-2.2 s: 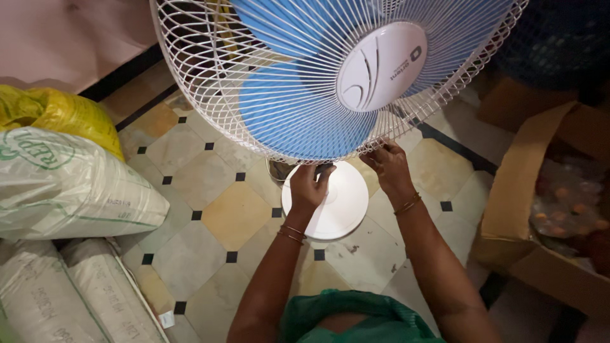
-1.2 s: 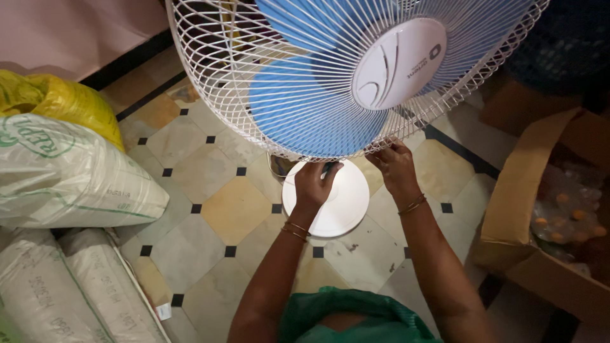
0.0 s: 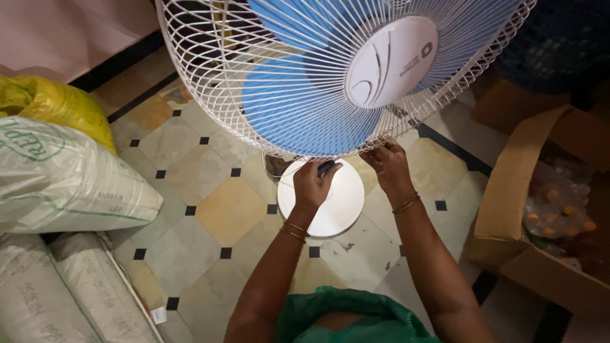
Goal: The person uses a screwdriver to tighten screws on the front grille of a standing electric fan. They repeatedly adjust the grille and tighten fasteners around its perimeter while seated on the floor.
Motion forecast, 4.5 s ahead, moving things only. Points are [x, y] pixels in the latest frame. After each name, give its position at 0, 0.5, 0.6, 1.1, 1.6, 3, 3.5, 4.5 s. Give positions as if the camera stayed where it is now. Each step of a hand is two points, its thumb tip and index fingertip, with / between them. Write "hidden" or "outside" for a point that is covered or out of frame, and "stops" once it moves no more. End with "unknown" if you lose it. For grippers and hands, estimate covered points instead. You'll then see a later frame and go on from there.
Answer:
black-handled screwdriver: [326, 167] [321, 169] [323, 169] [318, 173] [322, 165] [230, 151] [233, 148] [239, 152]
white standing fan with blue blades: [345, 67] [344, 68] [344, 68] [343, 68] [343, 66] [357, 65] [354, 68] [345, 74]
left hand: [340, 165]/[329, 159] [333, 161]/[333, 165] [333, 161]/[335, 169] [335, 169]/[326, 173] [339, 154]/[333, 149] [247, 139]/[244, 131] [246, 139]/[243, 129] [250, 146]/[256, 148]
right hand: [375, 142]/[375, 141] [375, 142]/[374, 141] [376, 143]/[375, 141] [373, 144]/[374, 143] [374, 143]/[374, 142] [387, 141]/[379, 138] [372, 153]/[368, 151] [364, 156]/[367, 154]

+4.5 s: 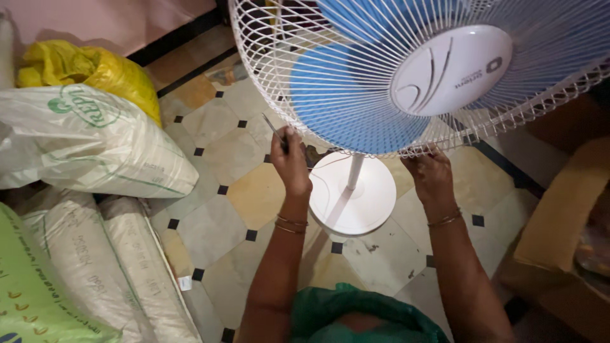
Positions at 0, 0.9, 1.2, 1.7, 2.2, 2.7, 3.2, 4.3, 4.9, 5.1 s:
black-handled screwdriver: [280, 137] [365, 165] [361, 164] [350, 160] [350, 161] [351, 162] [353, 164] [356, 163] stops
white standing fan with blue blades: [400, 69] [391, 67] [390, 65] [388, 65] [391, 65] [394, 64] [393, 63] [400, 57] [405, 58] [406, 57]
left hand: [291, 132]/[297, 134] [368, 172]/[365, 159] [363, 169]/[364, 157] [361, 159]/[357, 149] [361, 160]/[357, 142] [361, 158]/[360, 146] [365, 161]/[361, 155] [372, 160]/[368, 151] stops
right hand: [406, 156]/[409, 155] [416, 149]/[413, 149] [413, 149]/[410, 149] [419, 148]/[417, 146] [416, 149]/[416, 145] [418, 144]/[416, 142] [417, 146]/[415, 143] [414, 149]/[414, 143] [423, 150]/[422, 142] [423, 149]/[423, 143]

